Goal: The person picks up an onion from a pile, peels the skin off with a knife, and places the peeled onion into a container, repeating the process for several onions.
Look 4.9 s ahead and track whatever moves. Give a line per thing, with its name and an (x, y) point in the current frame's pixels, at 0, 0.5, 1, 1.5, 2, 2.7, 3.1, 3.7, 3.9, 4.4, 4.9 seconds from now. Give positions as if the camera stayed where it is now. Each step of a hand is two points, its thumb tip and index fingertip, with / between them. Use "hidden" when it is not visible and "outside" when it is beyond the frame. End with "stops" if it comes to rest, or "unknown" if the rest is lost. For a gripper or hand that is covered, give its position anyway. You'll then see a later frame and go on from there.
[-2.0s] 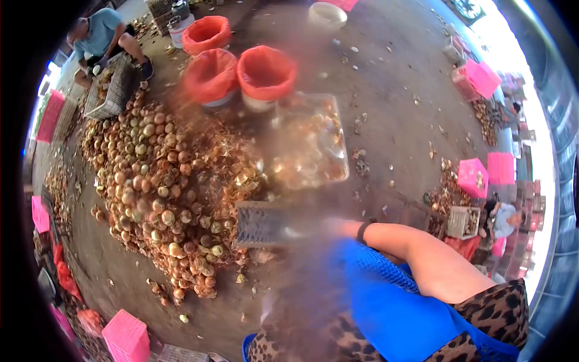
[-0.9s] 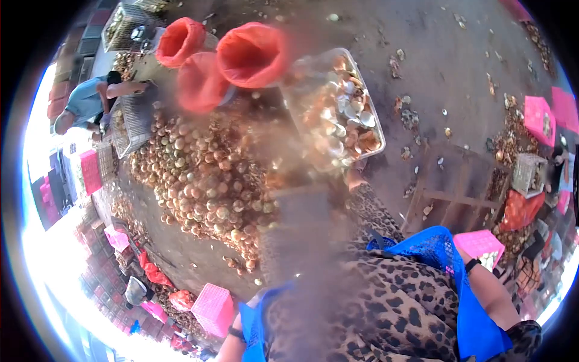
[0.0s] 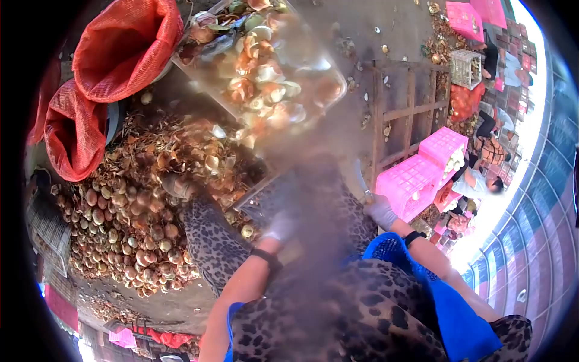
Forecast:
small peeling knife: (361, 179) hidden hidden hidden hidden hidden (249, 91) (356, 105) (322, 123) (219, 142) (228, 150)
left hand: (300, 224)/(299, 221) (279, 266)/(284, 262) (233, 279)/(231, 274) (232, 306)/(233, 303) (190, 146)/(195, 142) (154, 162)/(159, 153) (154, 234)/(150, 223) (163, 325)/(168, 325) (170, 310)/(171, 310) (199, 258)/(198, 257) (169, 236)/(167, 237)
right hand: (365, 210)/(362, 205) (397, 231)/(394, 229) (240, 238)/(235, 234) (280, 272)/(279, 274) (232, 127)/(229, 125) (246, 107)/(247, 119) (263, 113)/(256, 112) (347, 121)/(337, 112) (326, 140)/(321, 126) (236, 150)/(241, 146) (243, 159)/(248, 157)

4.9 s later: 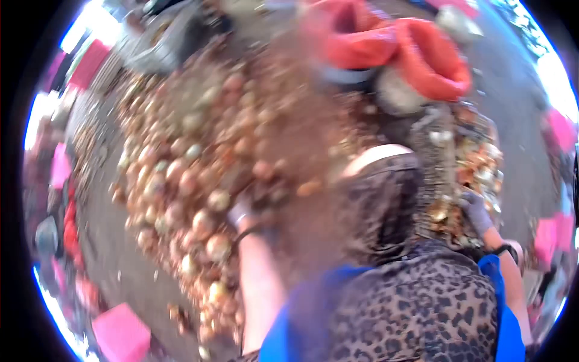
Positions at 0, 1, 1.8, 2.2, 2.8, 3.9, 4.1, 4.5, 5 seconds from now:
small peeling knife: (455, 184) (529, 181) (499, 170) (492, 174) (490, 174) hidden hidden hidden (514, 168)
large yellow onion: (242, 195) (522, 159) (501, 151) (492, 148) (500, 150) (483, 158) (487, 159) (499, 175) (502, 159)
left hand: (251, 194)/(240, 195) (526, 154)/(520, 148) (506, 152)/(498, 150) (496, 139)/(489, 146) (506, 149)/(496, 144) (487, 137)/(482, 152) (490, 140)/(485, 159) (502, 175)/(492, 171) (506, 141)/(500, 155)
right hand: (458, 202)/(461, 205) (528, 189)/(525, 179) (497, 182)/(498, 180) (492, 185)/(490, 185) (491, 190)/(488, 191) (475, 199)/(472, 196) (492, 181)/(491, 175) (497, 176)/(496, 174) (510, 180)/(513, 174)

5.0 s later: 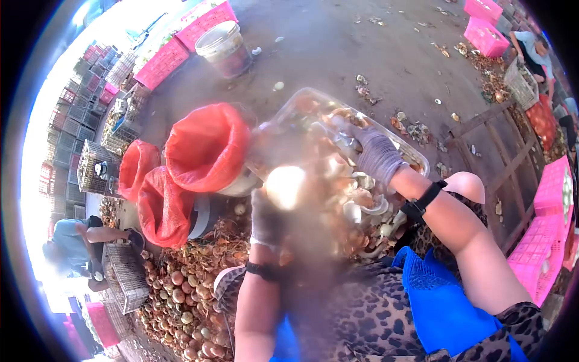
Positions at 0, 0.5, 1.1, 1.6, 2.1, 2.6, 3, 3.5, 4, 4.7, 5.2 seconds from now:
small peeling knife: (333, 135) (316, 173) (319, 183) (315, 177) (327, 160) (298, 178) (334, 138) (313, 138) (336, 140) (285, 179) (298, 182)
large yellow onion: (287, 186) (302, 184) (299, 185) (298, 190) (289, 186) (272, 170) (278, 161) (302, 178) (271, 185) (286, 171) (279, 175)
left hand: (255, 184)/(290, 173) (285, 172)/(308, 169) (283, 179)/(302, 168) (289, 184)/(303, 175) (273, 188)/(298, 174) (254, 183)/(282, 158) (255, 173)/(288, 144) (282, 174)/(302, 172) (252, 184)/(280, 167) (272, 168)/(297, 156) (264, 177)/(292, 164)
right hand: (342, 155)/(343, 137) (325, 186)/(312, 160) (336, 188)/(328, 173) (333, 189)/(322, 173) (338, 173)/(332, 162) (315, 196)/(313, 189) (320, 164)/(317, 170) (321, 175)/(320, 176) (334, 166)/(333, 157) (311, 192)/(300, 160) (312, 189)/(296, 162)

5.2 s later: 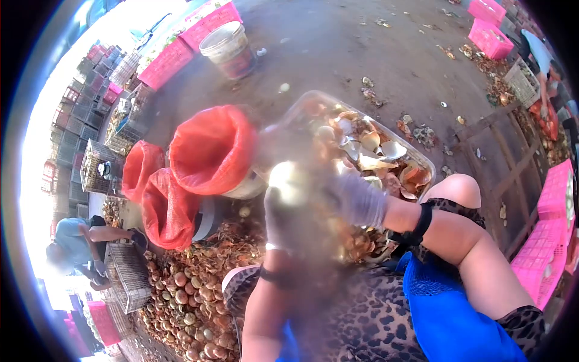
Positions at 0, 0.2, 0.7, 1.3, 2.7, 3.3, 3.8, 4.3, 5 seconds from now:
small peeling knife: (306, 188) (294, 189) (325, 176) (321, 178) hidden hidden hidden (325, 176) (331, 151)
large yellow onion: (287, 182) (290, 183) (292, 184) (297, 181) (302, 186) (301, 187) (295, 183) (292, 181) (286, 186)
left hand: (272, 184)/(300, 170) (280, 185)/(305, 173) (263, 193)/(302, 172) (265, 193)/(309, 167) (293, 192)/(310, 172) (305, 195)/(299, 172) (274, 185)/(307, 171) (268, 185)/(302, 170) (255, 192)/(299, 171)
right hand: (321, 196)/(304, 168) (317, 197)/(298, 175) (323, 189)/(312, 161) (326, 195)/(309, 169) (327, 190)/(315, 170) (329, 192)/(312, 172) (330, 201)/(315, 175) (326, 192)/(314, 167) (327, 155)/(321, 140)

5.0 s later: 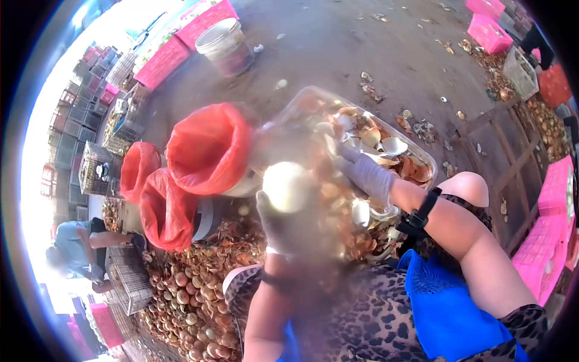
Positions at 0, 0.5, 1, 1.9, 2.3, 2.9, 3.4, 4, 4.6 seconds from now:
small peeling knife: (331, 149) (310, 171) (308, 178) (338, 174) (329, 164) (336, 149) (334, 156) (332, 164) (351, 139)
large yellow onion: (286, 186) (302, 191) (310, 191) (314, 186) (299, 178) (300, 184) (301, 184) (317, 181) (234, 172)
left hand: (253, 193)/(298, 171) (291, 198)/(306, 173) (327, 207)/(306, 171) (330, 211)/(296, 160) (316, 187)/(300, 165) (318, 193)/(295, 175) (319, 195)/(298, 178) (335, 193)/(306, 169) (223, 179)/(240, 166)
right hand: (328, 153)/(321, 137) (333, 193)/(316, 170) (343, 201)/(319, 174) (337, 183)/(330, 168) (332, 189)/(321, 160) (337, 165)/(327, 145) (332, 173)/(323, 153) (337, 172)/(340, 163) (358, 160)/(361, 143)

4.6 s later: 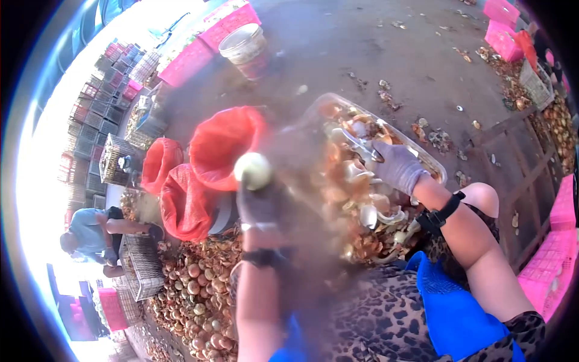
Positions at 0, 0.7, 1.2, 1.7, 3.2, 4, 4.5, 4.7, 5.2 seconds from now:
small peeling knife: (359, 145) (428, 150) (423, 160) (410, 147) hidden hidden hidden (306, 215) (303, 217)
orange-brown onion: hidden hidden hidden hidden hidden (306, 207) (273, 204) (254, 219) (252, 221)
white plastic crate of onion peels: (360, 175) (365, 174) (357, 162) (350, 165) (353, 159) stops
left hand: (242, 175)/(258, 165) (330, 202)/(340, 201) (321, 185)/(318, 183) (271, 177)/(271, 174) (233, 342)/(237, 340) (306, 242)/(308, 228) (281, 218)/(273, 186) (247, 238)/(265, 201) (255, 242)/(264, 206)
right hand: (365, 164)/(369, 149) (435, 165)/(434, 159) (427, 173)/(431, 172) (411, 170)/(416, 165) (374, 197)/(363, 187) (324, 215)/(314, 200) (316, 227)/(309, 214) (319, 230)/(315, 223) (317, 232)/(323, 226)

